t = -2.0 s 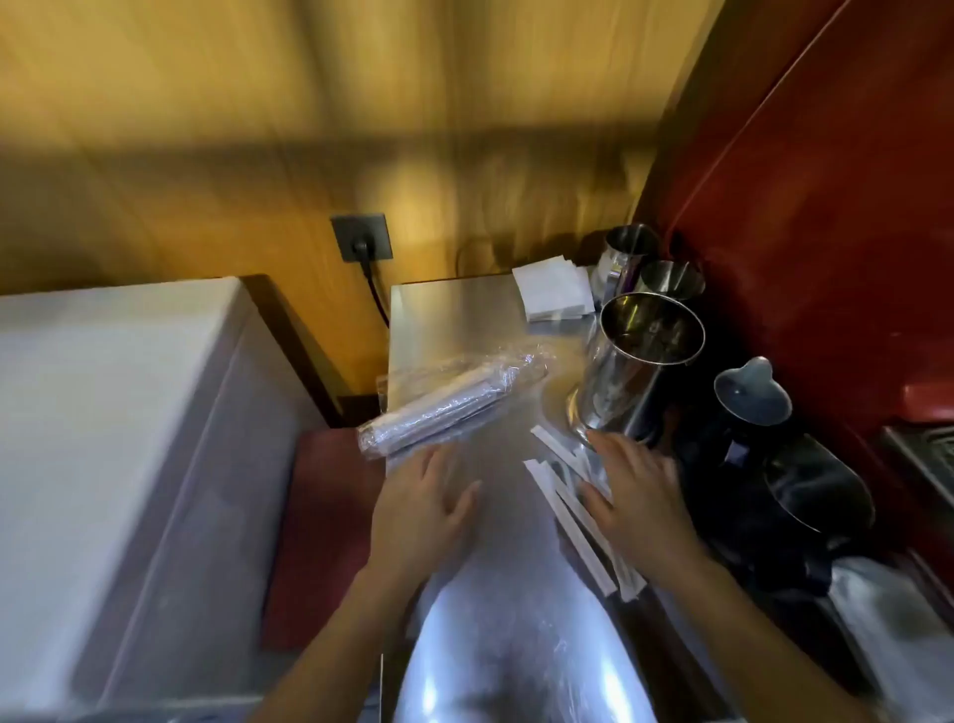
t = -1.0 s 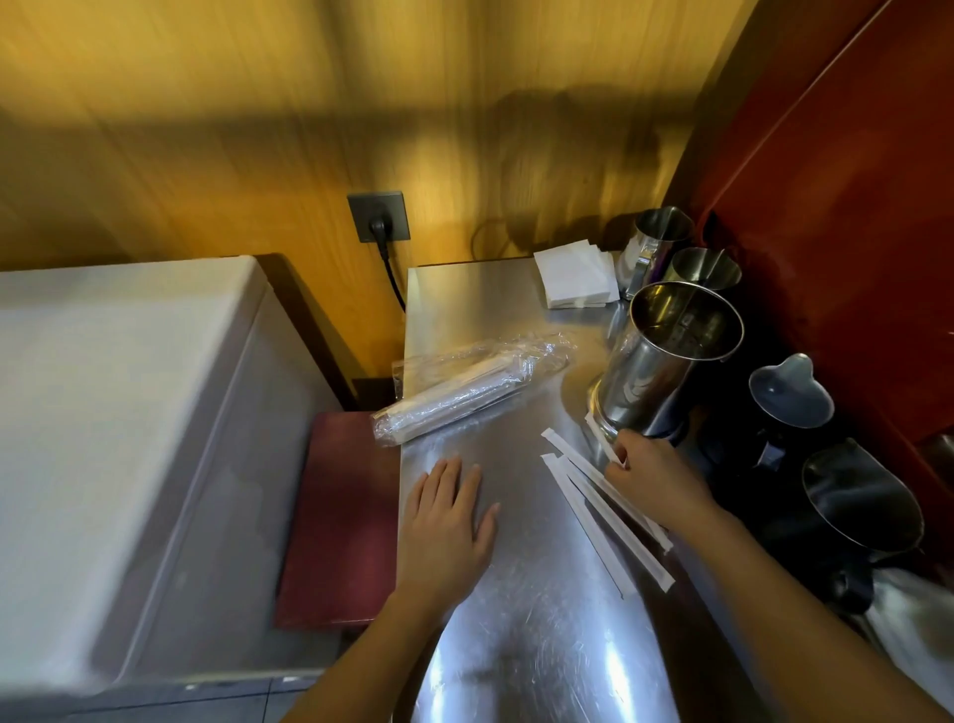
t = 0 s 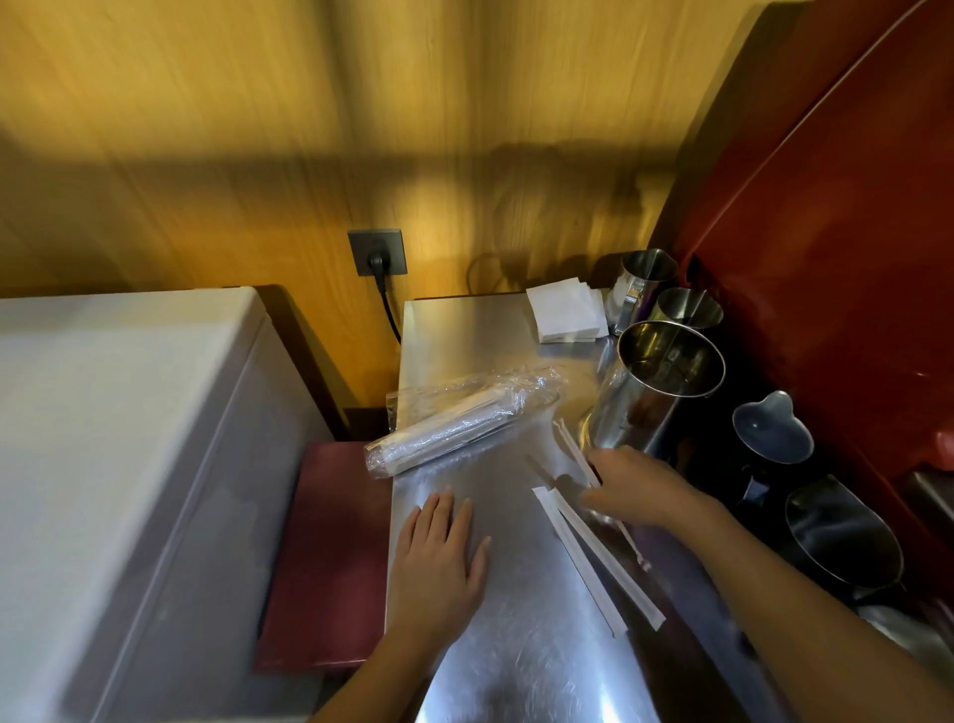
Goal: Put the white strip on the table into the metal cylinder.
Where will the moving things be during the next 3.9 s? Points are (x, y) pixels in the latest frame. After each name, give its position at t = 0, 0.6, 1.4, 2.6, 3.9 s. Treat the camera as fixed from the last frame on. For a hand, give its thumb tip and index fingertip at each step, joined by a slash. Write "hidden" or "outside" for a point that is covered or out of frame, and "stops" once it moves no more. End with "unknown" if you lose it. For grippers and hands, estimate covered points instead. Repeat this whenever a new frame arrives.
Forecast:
white paper-wrapped straws: (596, 486) (685, 309) hidden hidden hidden
left hand: (482, 543)/(465, 513) (480, 549)/(463, 525) (481, 545)/(466, 514) (482, 544)/(467, 511) (461, 485)/(456, 493)
right hand: (579, 489)/(591, 488) (669, 309)/(673, 309) (581, 484)/(578, 482) (558, 515)/(568, 504) (526, 369)/(523, 374)

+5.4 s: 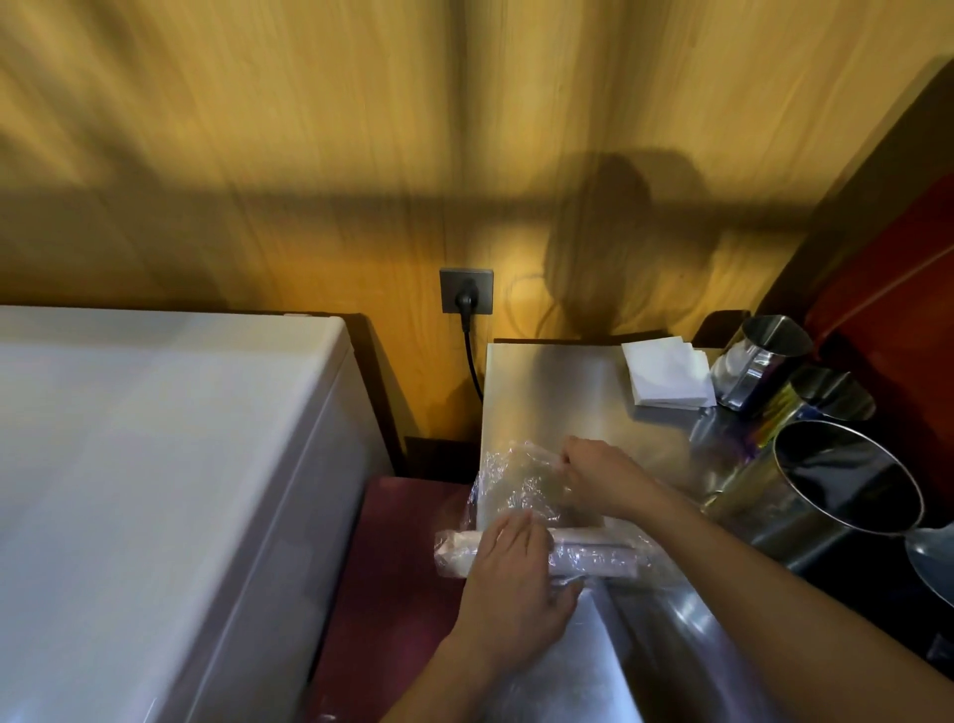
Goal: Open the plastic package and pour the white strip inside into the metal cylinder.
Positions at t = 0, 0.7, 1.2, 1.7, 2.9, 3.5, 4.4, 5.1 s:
clear plastic bag: (540, 522) (566, 503) (574, 529) (593, 544) (558, 525) (551, 448) (550, 413) (602, 477)
bundle of white wrapped straws: (555, 553) (578, 613) (587, 660) (579, 672) (577, 661) (599, 589) (625, 516) (735, 546)
left hand: (575, 581)/(548, 554) (586, 645)/(584, 597) (575, 575)/(568, 534) (548, 404)/(537, 406) (585, 376)/(556, 279) (630, 246)/(631, 239) (647, 342)/(635, 342) (512, 386)/(532, 307)
right hand: (560, 466)/(563, 468) (598, 380)/(605, 389) (592, 372)/(605, 385) (597, 396)/(606, 373) (628, 426)/(637, 437) (640, 488)/(644, 492) (714, 473)/(714, 462) (797, 438)/(809, 454)

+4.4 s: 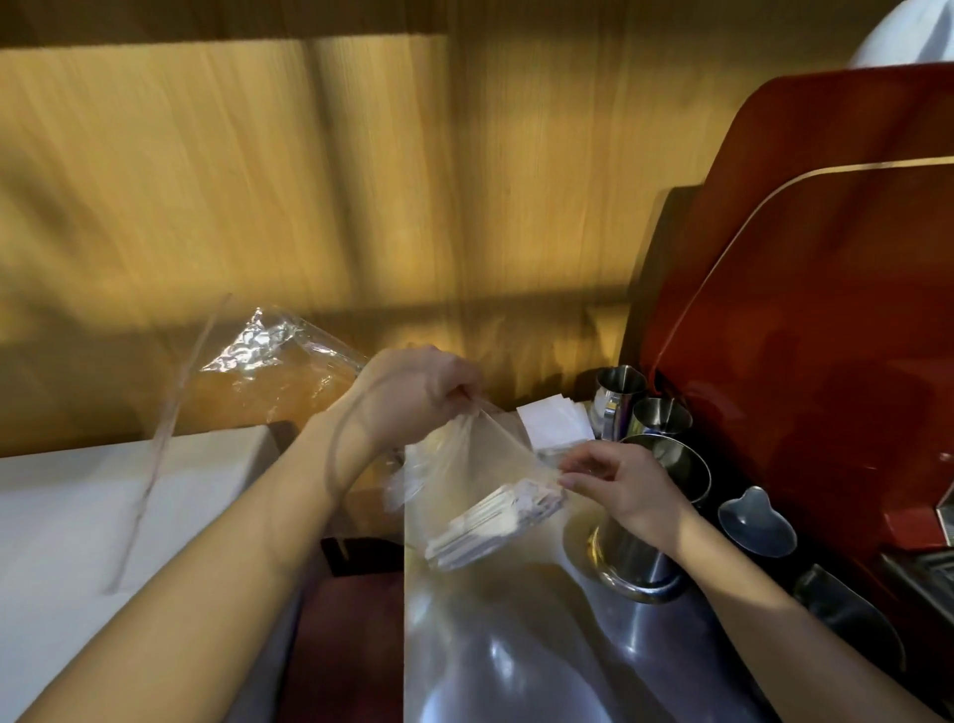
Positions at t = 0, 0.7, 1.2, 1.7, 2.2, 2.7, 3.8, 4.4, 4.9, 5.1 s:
clear plastic bag: (425, 455) (479, 502) (500, 489) (486, 480) (481, 492) (510, 408) (862, 281) outside (783, 331) (719, 348)
bundle of white wrapped straws: (492, 523) (580, 533) (588, 503) (502, 542) (490, 556) (493, 487) (796, 424) outside (784, 468) (750, 450)
left hand: (479, 390)/(474, 392) (405, 446)/(413, 383) (392, 443)/(399, 443) (374, 428)/(384, 441) (484, 451)/(477, 417) (505, 331)/(494, 345) (826, 139)/(803, 157) (919, 184)/(911, 199) (682, 247)/(687, 266) (622, 268)/(627, 287)
right hand: (555, 480)/(552, 471) (603, 443)/(603, 449) (603, 400)/(597, 410) (595, 397)/(588, 403) (594, 425)/(592, 428) (601, 418)/(607, 405) outside outside outside outside/(938, 366)

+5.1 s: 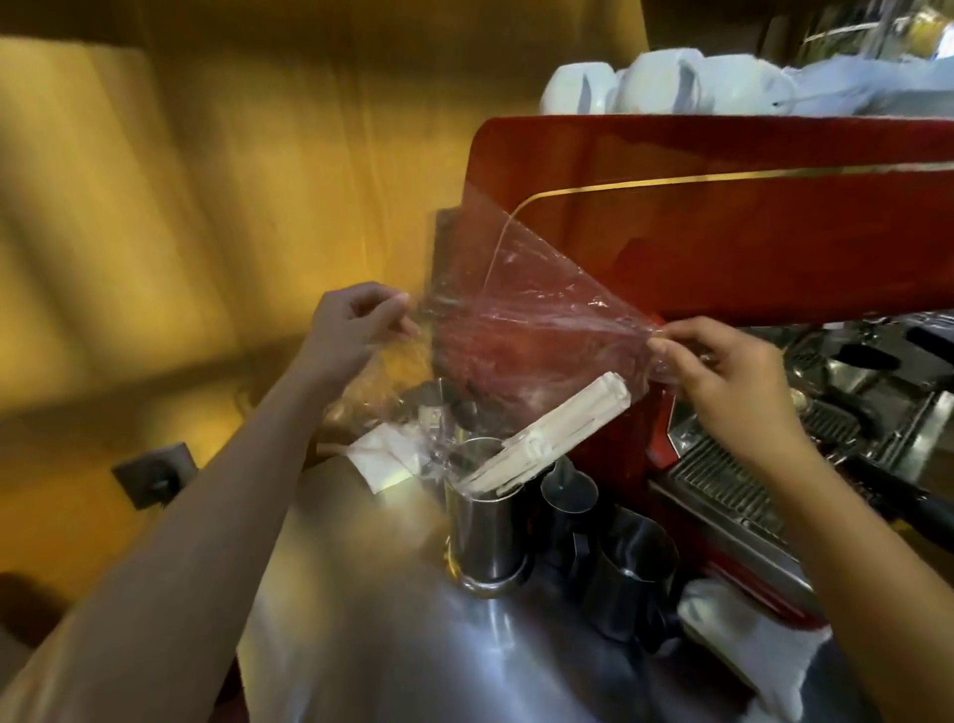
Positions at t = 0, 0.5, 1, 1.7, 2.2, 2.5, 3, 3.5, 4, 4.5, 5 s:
clear plastic bag: (504, 355) (452, 370) (448, 368) (419, 378) (396, 377) (406, 362) (411, 345) (405, 326) (404, 322) (414, 328) (384, 332)
bundle of white wrapped straws: (547, 435) (525, 424) (522, 426) (503, 428) (493, 433) (499, 437) (495, 463) (496, 465) (505, 478) stops
left hand: (407, 295)/(416, 312) (347, 343)/(360, 354) (344, 353)/(357, 364) (330, 403)/(344, 413) (321, 422)/(335, 423) (315, 395)/(324, 397) (328, 391)/(334, 394) (313, 362)/(320, 363) (303, 354)/(309, 354) (310, 346)/(316, 347) (231, 318)/(248, 340)
right hand: (652, 340)/(642, 337) (571, 307)/(569, 301) (566, 351)/(565, 334) (519, 317)/(523, 318) (489, 295)/(493, 296) (513, 273)/(531, 279) (503, 302)/(516, 293) (514, 319)/(521, 329) (516, 312)/(525, 319) (520, 318)/(530, 328) (491, 273)/(493, 291)

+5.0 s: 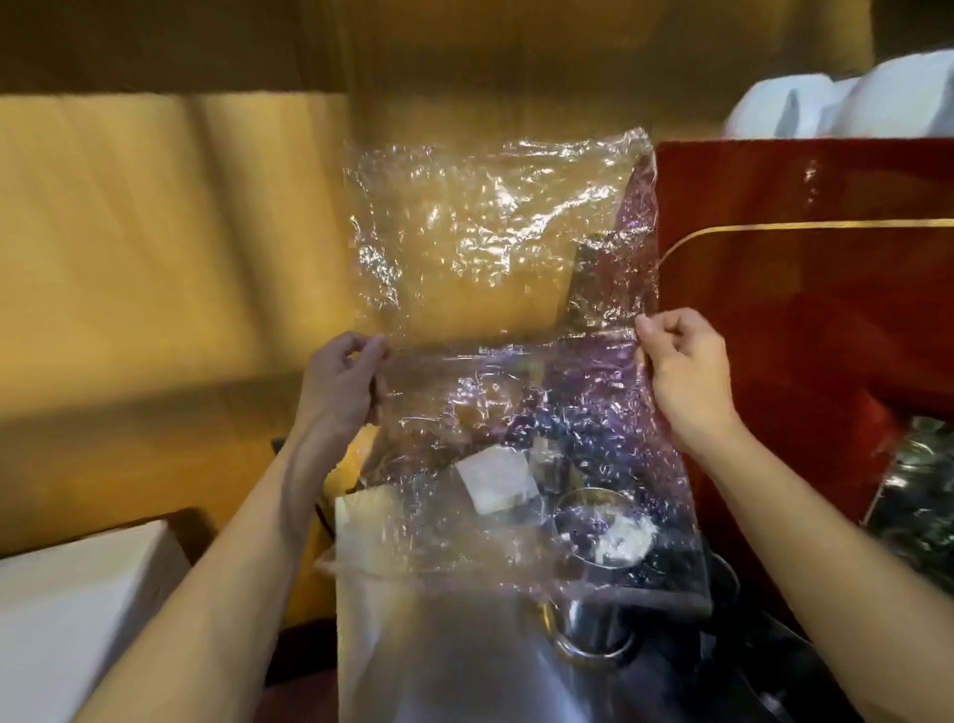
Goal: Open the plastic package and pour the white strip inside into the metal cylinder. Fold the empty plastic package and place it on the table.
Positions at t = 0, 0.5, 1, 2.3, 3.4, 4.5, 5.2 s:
clear plastic bag: (514, 365) (438, 442) (433, 447) (440, 540) (373, 618) (413, 545) (429, 559)
left hand: (379, 334)/(390, 357) (315, 426)/(306, 462) (327, 487)/(324, 461) (269, 492)/(300, 481) (307, 525)/(341, 456) (386, 564)/(377, 541) (352, 546)/(358, 562)
right hand: (641, 315)/(641, 335) (555, 372)/(558, 390) (539, 424)/(544, 435) (548, 453)/(528, 445) (449, 494)/(431, 462) (459, 478)/(456, 477) (504, 527)/(491, 524)

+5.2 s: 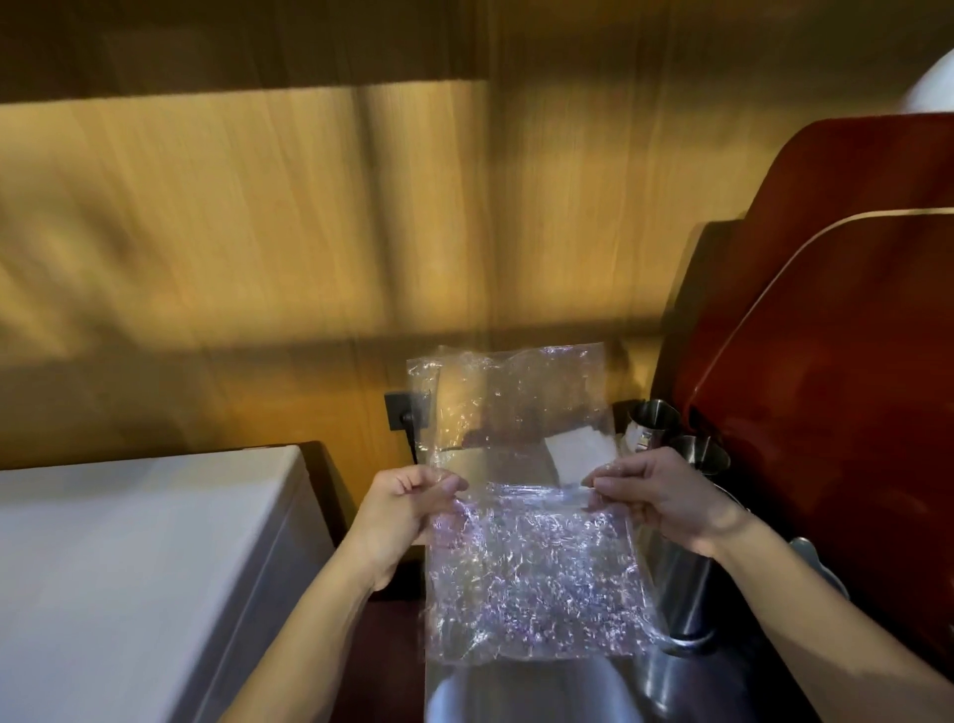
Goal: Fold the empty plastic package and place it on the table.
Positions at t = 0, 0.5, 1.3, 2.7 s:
clear plastic bag: (525, 504) (526, 563) (531, 611) (505, 578)
left hand: (461, 480)/(465, 492) (412, 527)/(433, 528) (524, 574)/(524, 570) (480, 564)/(475, 556)
right hand: (597, 489)/(584, 486) (612, 501)/(604, 508) (540, 536)/(532, 460) (526, 560)/(530, 544)

